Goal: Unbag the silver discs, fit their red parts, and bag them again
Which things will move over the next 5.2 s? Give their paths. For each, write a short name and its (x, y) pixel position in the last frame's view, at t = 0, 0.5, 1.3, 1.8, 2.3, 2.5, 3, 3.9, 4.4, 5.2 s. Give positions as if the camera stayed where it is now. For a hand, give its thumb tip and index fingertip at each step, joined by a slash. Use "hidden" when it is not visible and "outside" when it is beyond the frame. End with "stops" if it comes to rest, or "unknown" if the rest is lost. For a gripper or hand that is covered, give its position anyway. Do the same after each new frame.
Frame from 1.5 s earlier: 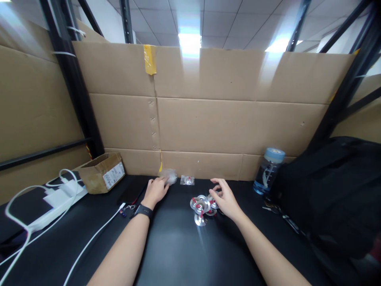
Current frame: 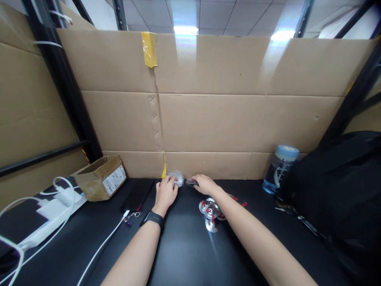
small clear plastic bag: (191, 182) (212, 185) (236, 187) (221, 190) (221, 187) (218, 191) (217, 191) (213, 189) (181, 181) (177, 179)
left hand: (175, 184)/(178, 181) (187, 185)/(189, 185) (201, 193)/(206, 187) (215, 201)/(219, 200) (201, 189)/(205, 183) (212, 194)/(215, 195) (205, 191)/(205, 177) (212, 201)/(215, 203) (180, 190)/(185, 192) (182, 188)/(181, 185)
right hand: (195, 186)/(191, 182) (219, 180)/(220, 178) (243, 175)/(241, 180) (221, 197)/(222, 183) (226, 189)/(229, 188) (222, 194)/(219, 190) (222, 193)/(220, 176) (218, 198)/(215, 197) (224, 195)/(218, 190) (227, 195)/(221, 194)

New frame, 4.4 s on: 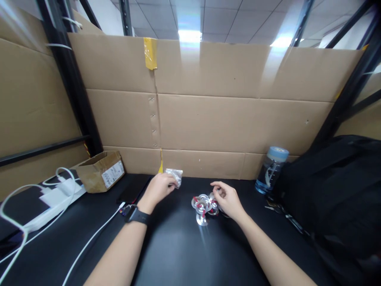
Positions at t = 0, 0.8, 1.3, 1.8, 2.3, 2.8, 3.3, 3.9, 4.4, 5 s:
silver disc: hidden (199, 204) (200, 204) (195, 191) (203, 201) (203, 199) (231, 183) (236, 187) (236, 189) (237, 192)
small red part: hidden hidden hidden hidden (205, 196) (203, 194) (192, 190) hidden hidden hidden
left hand: (174, 185)/(179, 188) (177, 185)/(176, 182) (194, 198)/(195, 196) (193, 189)/(192, 190) (202, 193)/(204, 193) (201, 194)/(203, 195) (189, 191)/(189, 192) (203, 206)/(203, 210) (199, 195)/(199, 199) (199, 196)/(200, 197)
right hand: (215, 192)/(210, 187) (217, 192)/(213, 191) (218, 193)/(213, 193) (208, 199)/(205, 191) (202, 205)/(205, 198) (203, 199)/(207, 186) (229, 187)/(230, 182) (235, 188)/(235, 184) (223, 188)/(220, 184) (211, 197)/(209, 191)

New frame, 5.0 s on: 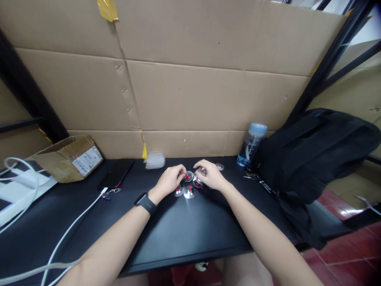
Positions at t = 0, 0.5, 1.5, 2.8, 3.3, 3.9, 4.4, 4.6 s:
silver disc: (189, 176) (188, 174) (220, 166) (218, 167) hidden hidden hidden hidden
silver disc: hidden hidden (188, 176) (192, 173) (216, 159) (219, 165) stops
small red part: (189, 177) (190, 173) (179, 172) hidden hidden hidden hidden hidden
small red part: hidden hidden (188, 175) (191, 172) (179, 171) stops
left hand: (184, 174)/(185, 175) (189, 172)/(185, 168) (177, 173)/(177, 172) (190, 175)/(191, 170) (178, 170)/(179, 169) (174, 174)/(179, 170) (172, 181)/(179, 180) (171, 190)/(182, 186)
right hand: (196, 173)/(193, 169) (188, 181)/(189, 169) (216, 168)/(217, 165) (191, 183)/(189, 167) (214, 165)/(215, 157) (217, 168)/(218, 164) stops

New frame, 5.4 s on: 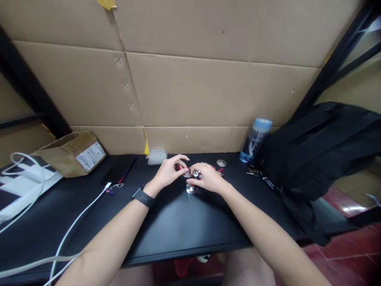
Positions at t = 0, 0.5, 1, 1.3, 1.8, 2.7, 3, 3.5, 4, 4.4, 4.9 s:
silver disc: (187, 172) (189, 169) (189, 166) (189, 164) (192, 166) (217, 154) (223, 157) (221, 162) stops
silver disc: (191, 188) (191, 188) (191, 188) (191, 188) (191, 188) (191, 188) (191, 188) (191, 188) (190, 184) (187, 172) (189, 168)
small red part: (189, 171) (192, 167) (192, 166) (192, 163) (190, 165) (182, 163) (181, 166) hidden hidden hidden hidden
small red part: (193, 185) (193, 185) (193, 185) (193, 185) (193, 185) (193, 185) (193, 185) (193, 185) (190, 181) (188, 170) (191, 166)
left hand: (188, 169)/(189, 161) (186, 164)/(187, 158) (191, 167)/(184, 160) (189, 164)/(182, 160) (190, 164)/(183, 160) (180, 163)/(181, 163) (180, 164)/(180, 165) (190, 176)/(190, 176) (190, 179)/(191, 180) (189, 169)/(191, 170) (186, 161)/(188, 163)
right hand: (188, 181)/(192, 176) (191, 176)/(194, 171) (192, 175)/(192, 162) (191, 172)/(192, 161) (190, 173)/(189, 160) (210, 153)/(215, 144) (220, 158)/(223, 149) (217, 163)/(218, 159) (219, 156)/(214, 156) (187, 182)/(190, 176) (189, 176)/(191, 165)

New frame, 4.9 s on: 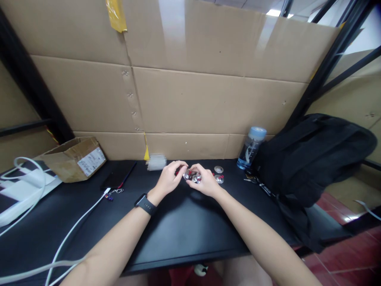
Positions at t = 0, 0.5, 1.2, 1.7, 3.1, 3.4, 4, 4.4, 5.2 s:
silver disc: (188, 174) (190, 172) (191, 171) (218, 163) hidden (218, 168) hidden hidden hidden
silver disc: hidden hidden hidden hidden (197, 171) (194, 172) (217, 164) (218, 168) (218, 169)
small red part: (190, 172) (193, 171) (188, 172) (180, 172) hidden hidden hidden hidden hidden
small red part: hidden hidden hidden hidden (196, 169) (194, 174) (179, 170) (181, 173) hidden
left hand: (185, 167)/(187, 169) (186, 174)/(189, 175) (189, 174)/(191, 175) (180, 171)/(180, 171) (192, 173)/(194, 171) (190, 173)/(191, 174) (177, 167)/(177, 169) (179, 170)/(181, 169) (180, 174)/(182, 172)
right hand: (188, 182)/(189, 172) (190, 180)/(191, 166) (191, 180)/(192, 166) (217, 165)/(218, 161) (198, 169)/(198, 166) (191, 179)/(192, 168) (215, 165)/(216, 160) (216, 170)/(216, 167) (219, 180)/(219, 179)

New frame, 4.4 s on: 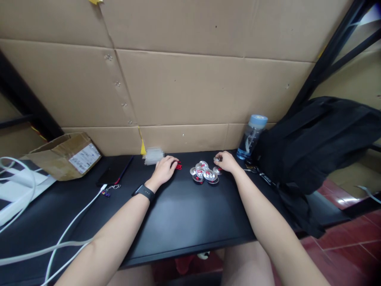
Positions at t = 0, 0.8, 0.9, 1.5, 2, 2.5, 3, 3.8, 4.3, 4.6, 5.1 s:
silver disc: hidden (216, 170) (215, 170) (195, 166) (189, 164) (218, 159) stops
silver disc: hidden hidden hidden hidden hidden (209, 175) (209, 175) (208, 174) (192, 168) stops
small red part: hidden (215, 169) (213, 168) (194, 164) (189, 164) (177, 165) (178, 166) hidden hidden hidden hidden
small red part: hidden hidden hidden hidden hidden hidden (209, 174) (208, 169) (193, 167) stops
left hand: (177, 163)/(179, 162) (178, 168)/(180, 165) (179, 168)/(180, 166) (191, 167)/(192, 165) (188, 165)/(188, 167) (174, 163)/(175, 165) (174, 164)/(176, 165) (176, 163)/(179, 163) (189, 169)/(192, 168) (189, 169)/(192, 169) (187, 165)/(188, 168)
right hand: (215, 162)/(215, 158) (218, 172)/(218, 171) (219, 171)/(218, 172) (195, 163)/(195, 163) (190, 172)/(191, 159) (216, 161)/(218, 158) (216, 163)/(217, 161) (207, 172)/(208, 172) (192, 168)/(196, 168) (192, 169)/(196, 166) (192, 175)/(191, 161)

